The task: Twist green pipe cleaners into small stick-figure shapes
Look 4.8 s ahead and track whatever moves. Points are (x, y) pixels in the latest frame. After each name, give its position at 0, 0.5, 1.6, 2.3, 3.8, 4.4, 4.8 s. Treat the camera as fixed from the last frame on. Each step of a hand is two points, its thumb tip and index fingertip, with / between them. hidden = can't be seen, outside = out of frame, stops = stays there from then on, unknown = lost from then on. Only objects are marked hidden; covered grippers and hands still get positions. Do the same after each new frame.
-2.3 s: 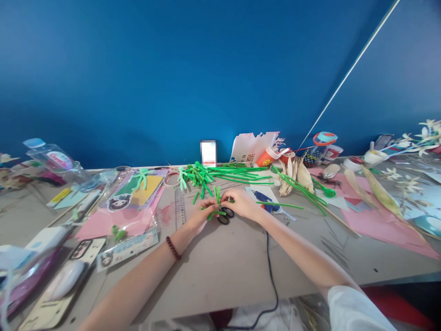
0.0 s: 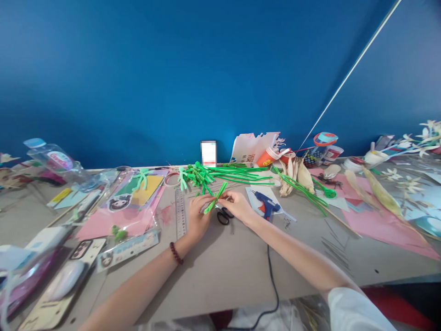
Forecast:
green pipe cleaner stick figure with long stem: (214, 201) (215, 201) (217, 214) (216, 204) (219, 229) (220, 202) (219, 205)
left hand: (215, 205)/(216, 199) (216, 203)/(215, 200) (216, 208)/(216, 215) (218, 204)/(218, 203) (220, 224)/(221, 227) (210, 202)/(207, 192) (217, 206)/(218, 203)
right hand: (218, 200)/(218, 201) (219, 200)/(219, 202) (220, 204)/(219, 206) (221, 200)/(219, 200) (221, 218)/(218, 220) (227, 195)/(224, 196) (222, 198)/(221, 202)

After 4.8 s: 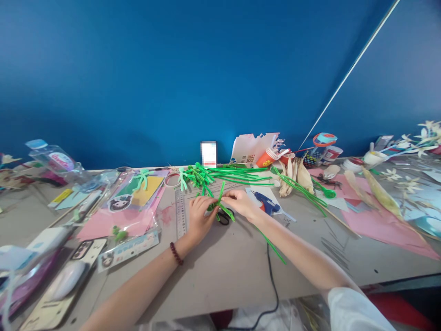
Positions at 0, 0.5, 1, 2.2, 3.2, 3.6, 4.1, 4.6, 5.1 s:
green pipe cleaner stick figure with long stem: (219, 205) (215, 202) (215, 203) (219, 202) (218, 215) (219, 203) (214, 202) (221, 212) (219, 203)
left hand: (217, 207)/(218, 203) (216, 205)/(217, 202) (216, 201)/(216, 203) (213, 199)/(209, 199) (220, 211)/(219, 212) (214, 204)/(219, 197) (219, 205)/(219, 205) (221, 210)/(220, 212) (214, 202)/(208, 189)

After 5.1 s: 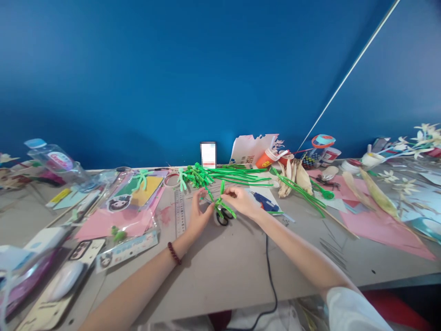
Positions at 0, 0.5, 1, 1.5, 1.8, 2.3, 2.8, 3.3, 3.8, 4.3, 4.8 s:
green pipe cleaner stick figure with long stem: (218, 203) (215, 206) (217, 212) (219, 204) (218, 206) (214, 212) (217, 209) (219, 205) (213, 203) (213, 212) (215, 205)
left hand: (213, 203)/(207, 190) (215, 208)/(217, 205) (216, 205)/(217, 207) (215, 201)/(210, 198) (218, 206)/(217, 203) (218, 205)/(219, 208) (214, 202)/(220, 207) (218, 209)/(218, 200) (213, 206)/(214, 203) (214, 204)/(213, 206) (201, 194)/(209, 197)

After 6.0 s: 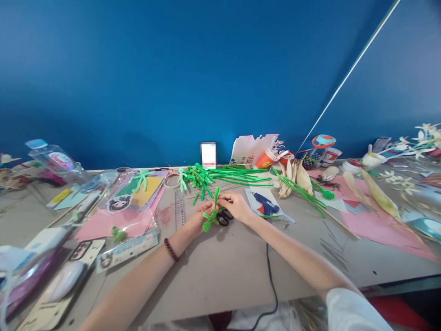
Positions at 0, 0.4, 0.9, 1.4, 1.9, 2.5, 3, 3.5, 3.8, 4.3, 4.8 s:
green pipe cleaner stick figure with long stem: (213, 213) (215, 209) (214, 206) (215, 213) (217, 205) (213, 204) (213, 214) (217, 204) (215, 205) (212, 210) (213, 209)
left hand: (217, 206)/(218, 208) (208, 195)/(216, 200) (219, 204)/(219, 205) (217, 207)/(216, 212) (213, 201)/(210, 192) (216, 205)/(216, 207) (216, 204)/(217, 210) (211, 199)/(207, 193) (215, 203)/(215, 202) (217, 203)/(217, 207) (208, 196)/(218, 203)
right hand: (217, 201)/(217, 206) (221, 198)/(221, 202) (219, 200)/(219, 203) (218, 203)/(216, 207) (223, 195)/(223, 197) (218, 200)/(219, 202) (217, 200)/(218, 204) (222, 194)/(224, 198) (217, 199)/(218, 203) (217, 199)/(216, 205) (219, 198)/(221, 202)

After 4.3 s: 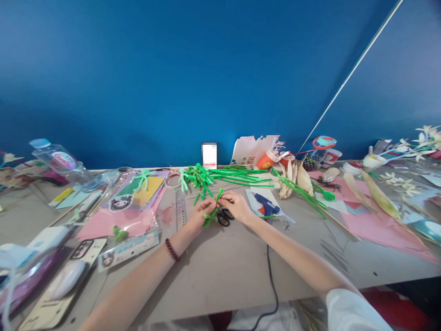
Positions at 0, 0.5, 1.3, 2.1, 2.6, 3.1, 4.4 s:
green pipe cleaner stick figure with long stem: (213, 211) (214, 210) (220, 204) (218, 207) (215, 205) (212, 211) (212, 214)
left hand: (217, 203)/(218, 207) (209, 197)/(219, 203) (216, 210)/(223, 205) (214, 208)/(220, 204) (215, 205)/(215, 205) (215, 201)/(215, 208) (218, 203)/(218, 212)
right hand: (218, 199)/(217, 205) (220, 198)/(222, 203) (222, 198)/(226, 203) (221, 199)/(222, 205) stops

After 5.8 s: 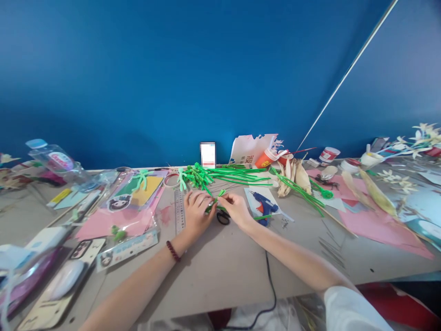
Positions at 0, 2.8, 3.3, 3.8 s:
green pipe cleaner stick figure with long stem: (214, 202) (210, 215) (211, 215) (212, 211)
left hand: (213, 203)/(215, 202) (218, 208)/(219, 212) (218, 208)/(219, 212) (215, 204)/(217, 208)

